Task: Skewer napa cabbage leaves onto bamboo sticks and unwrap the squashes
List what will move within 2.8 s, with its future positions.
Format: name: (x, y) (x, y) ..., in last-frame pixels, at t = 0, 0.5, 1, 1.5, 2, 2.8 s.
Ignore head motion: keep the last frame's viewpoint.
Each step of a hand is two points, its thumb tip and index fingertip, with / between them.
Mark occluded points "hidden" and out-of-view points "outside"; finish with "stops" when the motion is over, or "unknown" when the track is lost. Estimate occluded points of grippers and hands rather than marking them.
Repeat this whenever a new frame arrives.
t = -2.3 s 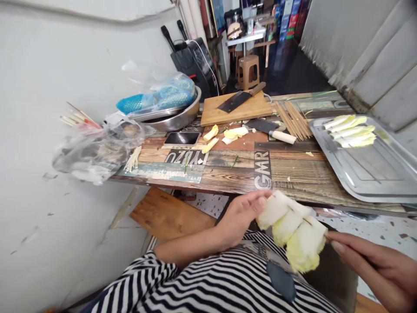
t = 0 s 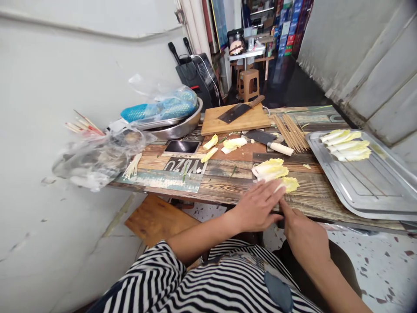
left hand: (281, 216)/(282, 190) (279, 214)/(275, 186) (256, 180)/(266, 168) (248, 181)/(263, 174) (266, 206)/(278, 200) (260, 190)/(268, 185)

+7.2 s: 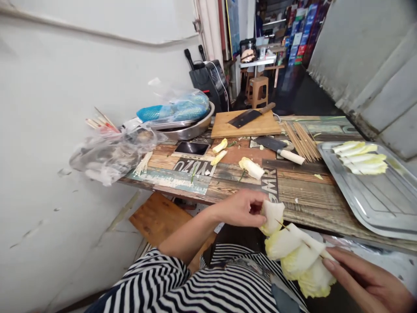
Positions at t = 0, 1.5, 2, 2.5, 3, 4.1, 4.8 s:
bamboo skewer of cabbage leaves: (300, 258) (311, 261) (310, 259) (309, 257) (308, 255) (311, 259) (310, 250)
broad napa cabbage leaf: (272, 217) (272, 210) (244, 182) stops
narrow napa cabbage leaf: (218, 157) (218, 157) (218, 155) (262, 190) (279, 208) (278, 212) (280, 216)
left hand: (264, 222)/(267, 218) (280, 205)/(283, 211) (243, 166)/(242, 154) (264, 179)/(264, 181) (285, 201)/(284, 205) (284, 205)/(285, 209) (290, 211)/(287, 213)

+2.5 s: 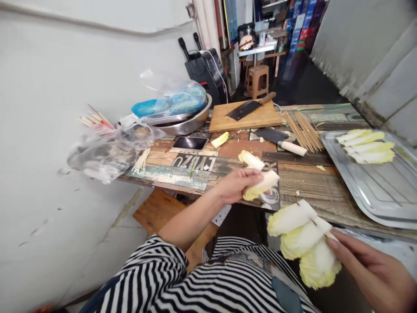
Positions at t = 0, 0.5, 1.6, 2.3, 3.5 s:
narrow napa cabbage leaf: (261, 184) (279, 203) (278, 206) (281, 210) hidden
left hand: (264, 173)/(264, 175) (286, 195)/(285, 198) (285, 199)/(286, 203) (291, 205)/(288, 207) (255, 171)/(255, 171)

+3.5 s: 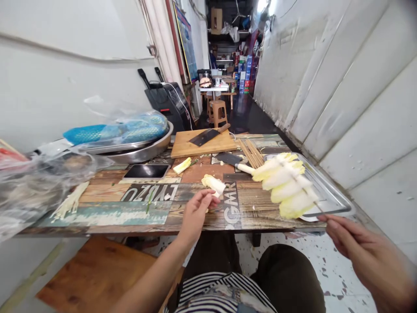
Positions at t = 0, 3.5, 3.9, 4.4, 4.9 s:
left hand: (214, 194)/(215, 193) (225, 222)/(230, 224) (208, 200)/(208, 194) (207, 199)/(210, 193) (201, 196)/(206, 192)

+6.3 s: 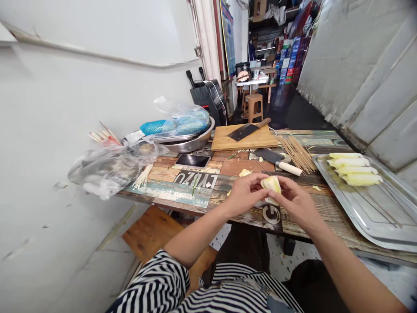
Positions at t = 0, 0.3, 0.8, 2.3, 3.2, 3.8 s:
small yellow cabbage heart: (271, 184) (288, 187) (276, 193) (242, 164) (233, 177) (273, 235)
small yellow cabbage leaf: hidden (265, 188) (259, 187) hidden (212, 168) (212, 168)
left hand: (276, 191)/(271, 178) (266, 182)/(265, 170) (281, 189)/(268, 185) (240, 187)/(241, 172) (234, 166)/(236, 172) (281, 227)/(278, 231)
right hand: (268, 192)/(267, 182) (290, 181)/(279, 176) (276, 186)/(268, 180) (240, 167)/(244, 164) (275, 172)/(273, 174) (318, 279)/(301, 251)

